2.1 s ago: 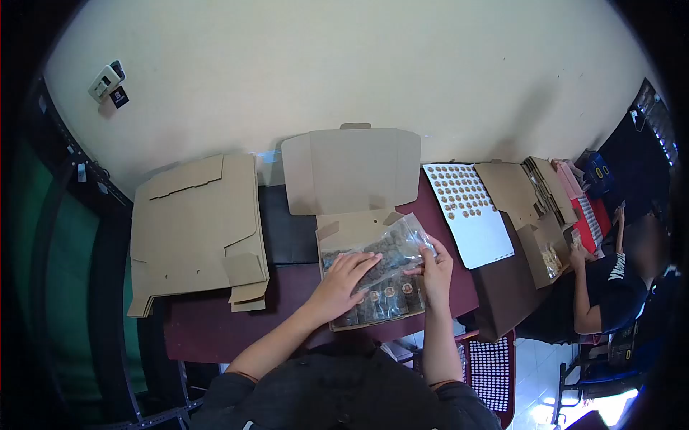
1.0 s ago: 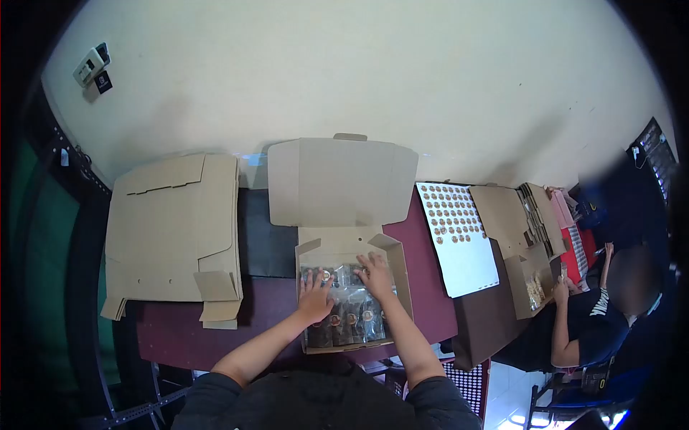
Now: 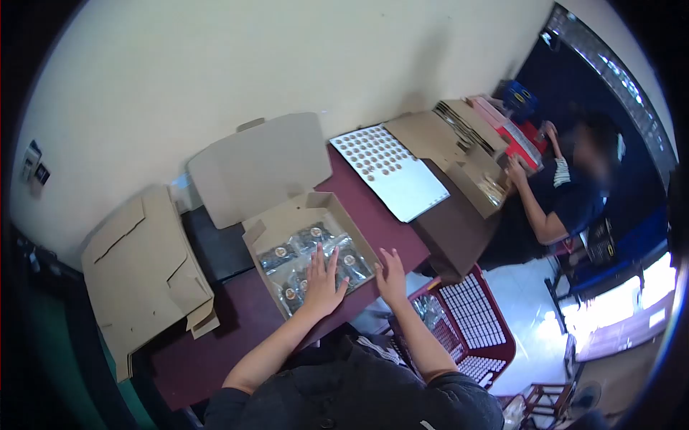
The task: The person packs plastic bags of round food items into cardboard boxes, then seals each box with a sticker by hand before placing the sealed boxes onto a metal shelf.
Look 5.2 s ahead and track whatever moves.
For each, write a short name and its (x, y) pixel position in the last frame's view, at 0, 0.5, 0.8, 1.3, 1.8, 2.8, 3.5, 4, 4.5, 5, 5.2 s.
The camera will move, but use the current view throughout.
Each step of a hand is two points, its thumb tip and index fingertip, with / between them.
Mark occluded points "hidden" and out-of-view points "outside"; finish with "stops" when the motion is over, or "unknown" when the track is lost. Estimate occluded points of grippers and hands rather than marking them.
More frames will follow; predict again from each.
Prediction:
clear zip bag of dark round snacks with sticker: hidden (417, 351) (417, 351) (411, 350) (420, 345) (358, 280) (264, 273) (259, 270) (279, 273) (303, 280) (304, 291)
left hand: (346, 280)/(335, 249) (425, 331)/(429, 301) (438, 339)/(429, 319) (410, 341)/(393, 325) (411, 345)/(399, 326) (351, 285)/(337, 268) (251, 277)/(250, 261) (270, 291)/(244, 252) (290, 292)/(264, 254) (303, 287)/(294, 271) (292, 283)/(290, 284)
right hand: (377, 267)/(383, 252) (459, 336)/(473, 324) (462, 361)/(474, 353) (419, 358)/(427, 351) (437, 347)/(437, 348) (366, 287)/(359, 277) (280, 270)/(271, 271) (265, 259)/(264, 253) (282, 274)/(280, 261) (315, 272)/(311, 273) (314, 279)/(308, 280)

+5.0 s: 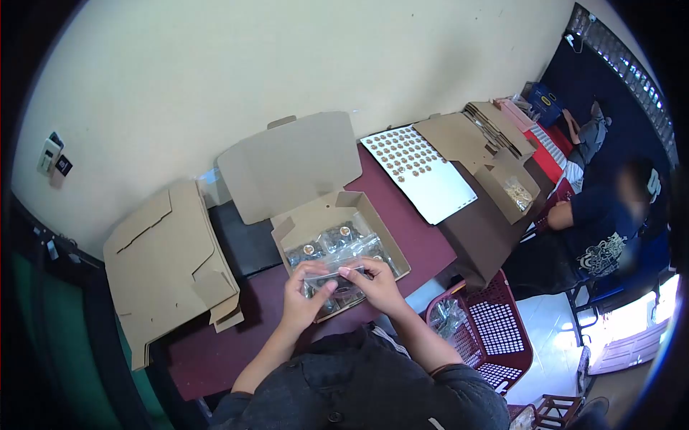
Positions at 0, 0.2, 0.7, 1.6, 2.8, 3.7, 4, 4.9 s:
clear zip bag of dark round snacks with sticker: (334, 279) (335, 290) (324, 262) (323, 291) (331, 262) (325, 283) stops
left hand: (334, 286)/(325, 269) (322, 282)/(320, 282) (292, 283)/(290, 261) (292, 282)/(309, 279) (303, 273)/(305, 265) (328, 308)/(324, 287) (370, 308)/(372, 283) (452, 337)/(445, 323)
right hand: (346, 272)/(342, 272) (345, 279)/(339, 279) (336, 272)/(330, 259) (332, 268)/(328, 267) (324, 285)/(333, 252) (333, 306)/(334, 275) (381, 299)/(392, 277) (444, 336)/(448, 335)

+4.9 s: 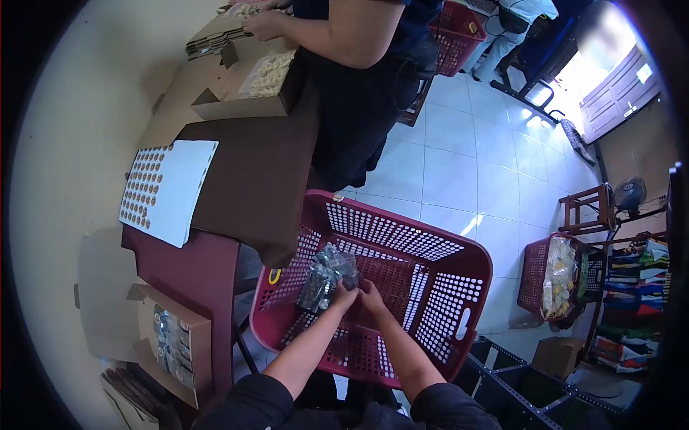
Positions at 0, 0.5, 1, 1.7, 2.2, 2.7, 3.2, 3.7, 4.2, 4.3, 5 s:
clear zip bag of dark round snacks with sticker: (344, 274) (342, 274) (198, 330) (144, 394) (137, 399) (134, 403) (148, 418) (140, 412) (151, 418) (154, 418) (153, 405)
left hand: (357, 290)/(340, 277) (352, 276)/(348, 273) (192, 346)/(186, 327) (135, 410)/(133, 398) (134, 415)/(134, 403) (140, 420)/(127, 405) (139, 424)/(137, 419) (135, 429)/(123, 417) (140, 423)/(139, 417) (142, 422)/(143, 419) (134, 406)/(136, 393)
right hand: (355, 289)/(364, 278) (359, 276)/(362, 265) (197, 343)/(198, 335) (142, 398)/(140, 388) (130, 406)/(132, 397) (127, 413)/(128, 403) (138, 419)/(140, 415) (132, 417)/(131, 408) (139, 417)/(137, 410) (142, 413)/(141, 409) (145, 418)/(154, 410)

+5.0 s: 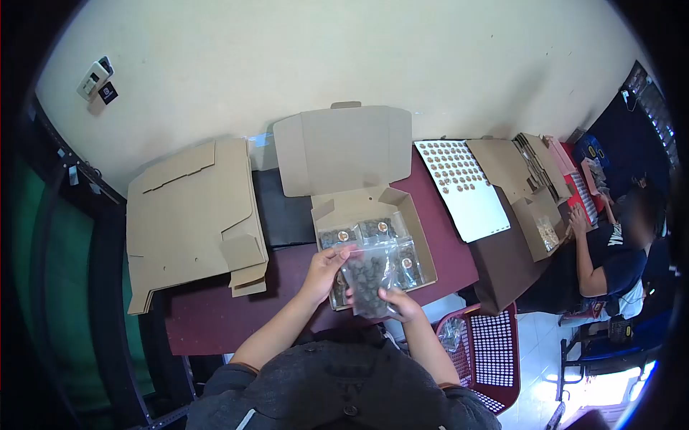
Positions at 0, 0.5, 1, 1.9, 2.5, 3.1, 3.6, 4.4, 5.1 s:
clear zip bag of dark round snacks with sticker: (369, 282) (387, 266) stops
clear zip bag of dark round snacks with sticker: hidden hidden hidden (455, 341) (433, 347) (421, 349) (464, 341) (423, 283) (331, 269)
left hand: (345, 252)/(354, 247) (360, 299)/(365, 276) (360, 298)/(364, 275) (440, 320)/(451, 313) (441, 342)/(442, 332) (433, 339)/(432, 328) (460, 351)/(471, 334) (422, 296)/(417, 278) (315, 269)/(324, 262)
right hand: (383, 289)/(357, 282) (382, 278)/(391, 256) (394, 281)/(396, 258) (473, 342)/(478, 336) (440, 365)/(439, 363) (423, 356)/(424, 355) (480, 350)/(481, 348) (432, 296)/(436, 280) (347, 267)/(340, 262)

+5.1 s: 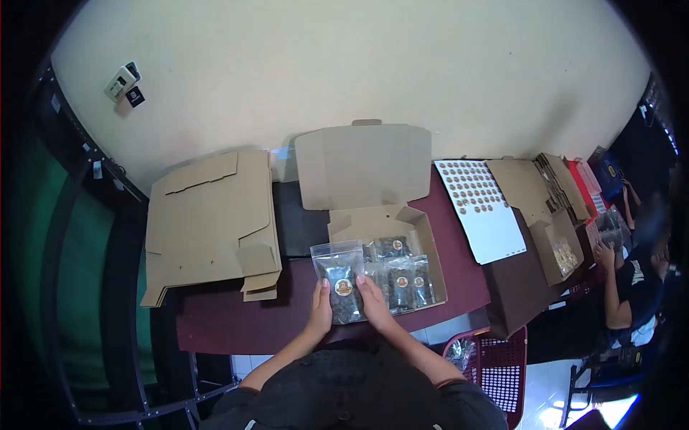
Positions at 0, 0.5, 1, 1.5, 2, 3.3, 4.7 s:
clear zip bag of dark round snacks with sticker: (341, 283) (342, 279) (358, 286) (375, 300) (363, 320) (379, 294) (396, 280)
left hand: (324, 281)/(335, 275) (337, 278)/(336, 268) (356, 296)/(350, 275) (372, 315)/(366, 282) (351, 302)/(355, 300) (372, 286)/(374, 286) (403, 302)/(390, 260)
right hand: (356, 282)/(350, 276) (353, 278)/(345, 275) (361, 280)/(357, 275) (394, 274)/(383, 273) (380, 310)/(368, 303) (388, 284)/(384, 283) (396, 313)/(417, 273)

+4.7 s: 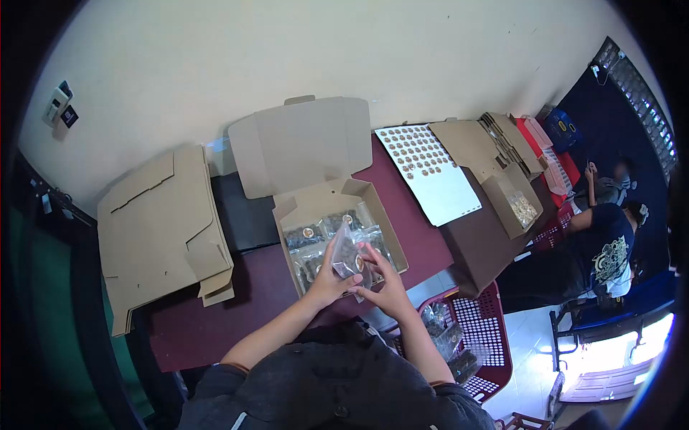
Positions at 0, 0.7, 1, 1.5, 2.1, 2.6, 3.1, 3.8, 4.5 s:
clear zip bag of dark round snacks with sticker: hidden (367, 252) (355, 255) (349, 256) (348, 257) (350, 261) stops
clear zip bag of dark round snacks with sticker: (350, 256) (392, 238) (373, 235) (374, 247) stops
left hand: (361, 278)/(340, 237) (364, 273)/(376, 253) (362, 275)/(366, 257) (361, 269)/(358, 253) (338, 278)/(326, 249) (333, 285)/(321, 255) (334, 286)/(321, 255) (421, 319)/(432, 299) (458, 357)/(465, 346)
right hand: (356, 290)/(370, 245) (389, 247)/(397, 234) (375, 248)/(381, 234) (370, 257)/(375, 247) (346, 261)/(349, 246) (347, 267)/(352, 248) (340, 276)/(343, 257) (432, 327)/(438, 318) (456, 389)/(461, 385)

